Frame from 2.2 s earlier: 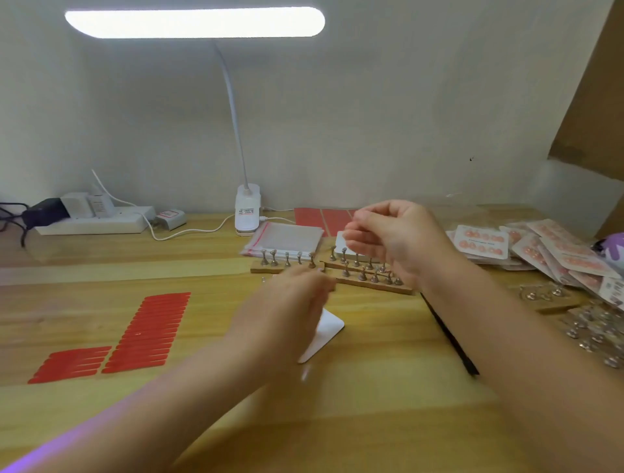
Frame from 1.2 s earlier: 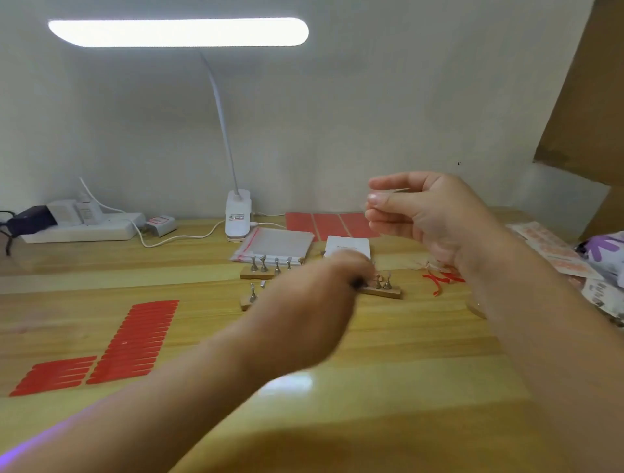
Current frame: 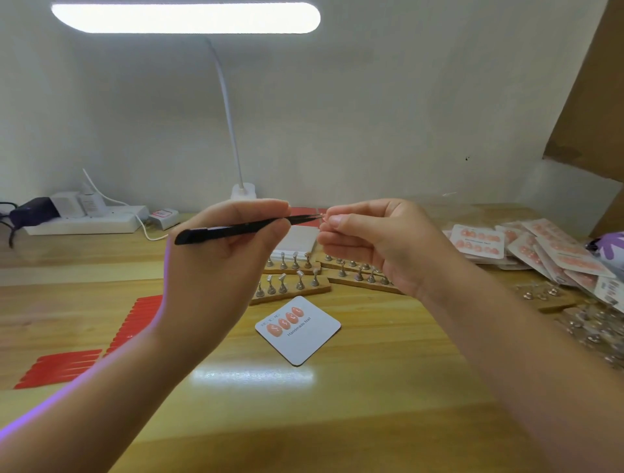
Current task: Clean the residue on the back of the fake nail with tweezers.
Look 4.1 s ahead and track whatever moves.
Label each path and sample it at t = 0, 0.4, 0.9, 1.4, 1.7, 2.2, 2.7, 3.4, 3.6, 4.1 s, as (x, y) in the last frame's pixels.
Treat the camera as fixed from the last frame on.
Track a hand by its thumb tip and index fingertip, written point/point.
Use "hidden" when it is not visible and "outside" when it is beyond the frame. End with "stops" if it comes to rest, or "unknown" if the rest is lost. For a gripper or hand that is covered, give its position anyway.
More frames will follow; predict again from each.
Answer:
black tweezers: (249, 227) (250, 229) (263, 246) (244, 247) (244, 267) (235, 241) (243, 256) (249, 294) (220, 251) (225, 248)
pink fake nail: (326, 216) (323, 216) (321, 222) (313, 229) (309, 234) (311, 228) (311, 227) (309, 237) (310, 235) (304, 230)
left hand: (284, 222)/(287, 204) (290, 224)/(293, 206) (295, 231)/(305, 214) (296, 233)/(302, 214) (286, 244)/(302, 230) (288, 236)/(295, 220) (289, 240)/(300, 225) (287, 251)/(307, 242) (268, 227)/(284, 218) (280, 240)/(294, 224)
right hand: (329, 224)/(325, 221) (327, 224)/(325, 221) (323, 228)/(324, 224) (315, 234)/(313, 230) (312, 241)/(310, 239) (313, 234)/(312, 230) (311, 236)/(312, 232) (307, 244)/(306, 241) (311, 241)/(310, 239) (307, 237)/(307, 234)

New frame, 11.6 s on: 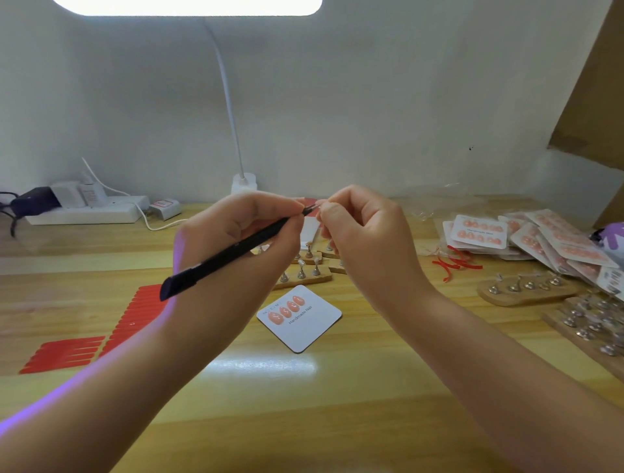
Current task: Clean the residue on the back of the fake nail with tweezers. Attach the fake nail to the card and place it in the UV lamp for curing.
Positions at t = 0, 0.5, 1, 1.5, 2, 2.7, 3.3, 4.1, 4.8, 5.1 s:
black tweezers: hidden hidden (236, 248) (310, 318) (427, 357) (420, 317) stops
pink fake nail: (320, 205) (317, 212) (319, 209) (340, 198) (340, 198) (316, 232) (304, 236) (288, 242) (295, 257) (298, 252)
right hand: (323, 204)/(323, 227) (321, 213)/(324, 234) (325, 210)/(323, 233) (343, 198)/(344, 220) (344, 195)/(347, 215) (314, 235)/(318, 251) (364, 336)/(397, 320) (294, 268)/(299, 256) (298, 266)/(290, 255) (304, 263)/(294, 246)

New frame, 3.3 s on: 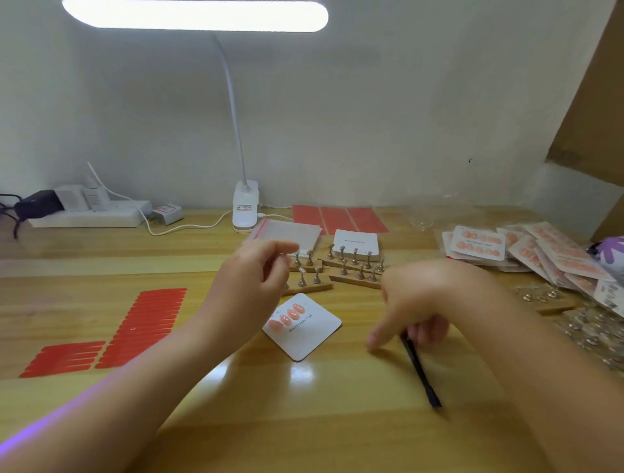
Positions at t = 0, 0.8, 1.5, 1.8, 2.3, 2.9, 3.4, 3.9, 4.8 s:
pink fake nail: (306, 245) (291, 251) (296, 265) (300, 261) (286, 262) (286, 260) hidden hidden (296, 262)
white nail display card: (301, 327) (301, 327) (301, 327) (301, 327) (301, 327) (301, 327) (302, 326) (302, 326) (304, 280)
left hand: (284, 253)/(302, 246) (289, 243)/(297, 260) (294, 259)/(302, 274) (298, 268)/(305, 253) (286, 267)/(292, 251) (282, 269)/(287, 254) (287, 278)/(291, 269) (282, 280)/(281, 276) (287, 272)/(288, 259)
right hand: (364, 346)/(396, 330) (296, 277)/(300, 264) (299, 275)/(291, 264) (305, 272)/(296, 254) (298, 295)/(273, 269) (300, 281)/(285, 261) (303, 342)/(320, 308) (305, 346)/(314, 306) (290, 295)/(297, 272)

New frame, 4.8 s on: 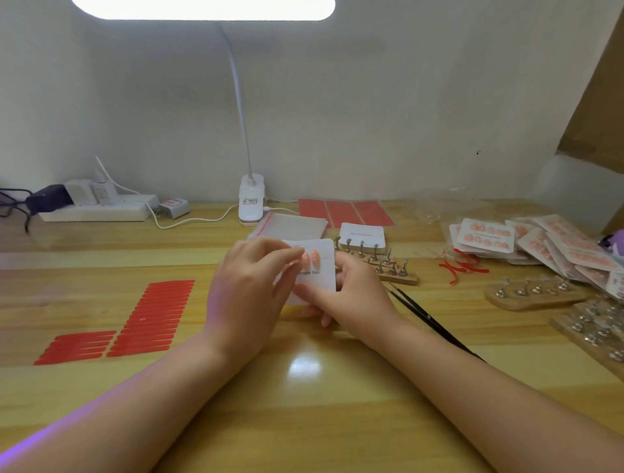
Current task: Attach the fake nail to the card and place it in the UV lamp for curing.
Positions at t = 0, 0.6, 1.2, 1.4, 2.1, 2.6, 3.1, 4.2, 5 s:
pink fake nail: (302, 254) (314, 256) (311, 254) (311, 256) hidden hidden (323, 254) (323, 263) (323, 262)
white nail display card: (311, 270) (312, 279) (312, 272) (312, 275) (311, 279) (312, 280) (306, 266) (300, 275) (302, 279)
left hand: (294, 264)/(295, 250) (303, 264)/(307, 257) (300, 258)/(306, 241) (302, 263)/(307, 250) (306, 261)/(303, 257) (303, 264)/(304, 261) (309, 267)/(315, 225) (279, 246)/(281, 237) (284, 251)/(293, 258)
right hand: (296, 286)/(303, 263) (292, 291)/(291, 276) (290, 285)/(292, 273) (291, 287)/(292, 275) (291, 294)/(291, 279) (290, 292)/(291, 280) (299, 277)/(299, 268) (326, 251)/(308, 264) (320, 261)/(311, 267)

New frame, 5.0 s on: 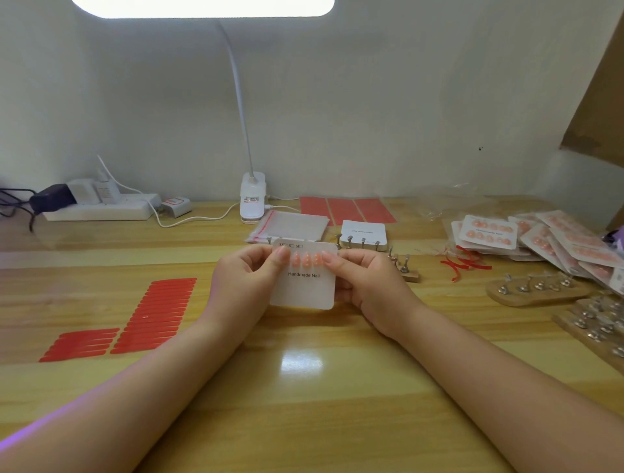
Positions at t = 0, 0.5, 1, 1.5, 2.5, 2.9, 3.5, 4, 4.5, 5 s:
pink fake nail: (325, 259) (313, 275) (306, 304) (306, 305) (305, 308) (297, 325) (304, 313) (308, 303) hidden hidden
white nail display card: (303, 276) (291, 287) (288, 316) (289, 314) (281, 316) (278, 319) (287, 322) (285, 314) (270, 305) hidden
wooden nail stand with metal pegs: hidden hidden (290, 278) (290, 278) (290, 278) (291, 269) (298, 268) stops
left hand: (285, 248)/(294, 256) (274, 254)/(249, 282) (271, 288)/(225, 297) (204, 307)/(169, 299) (275, 258)/(263, 280) (273, 269)/(274, 272) (291, 282)/(281, 257) (261, 236)/(248, 233) outside unknown
right hand: (321, 258)/(312, 265) (312, 269)/(330, 292) (301, 295)/(303, 280) (296, 294)/(296, 287) (302, 289)/(310, 275) (294, 308)/(306, 284) (304, 303)/(302, 296) (302, 291)/(305, 288) (260, 327)/(277, 291) unknown

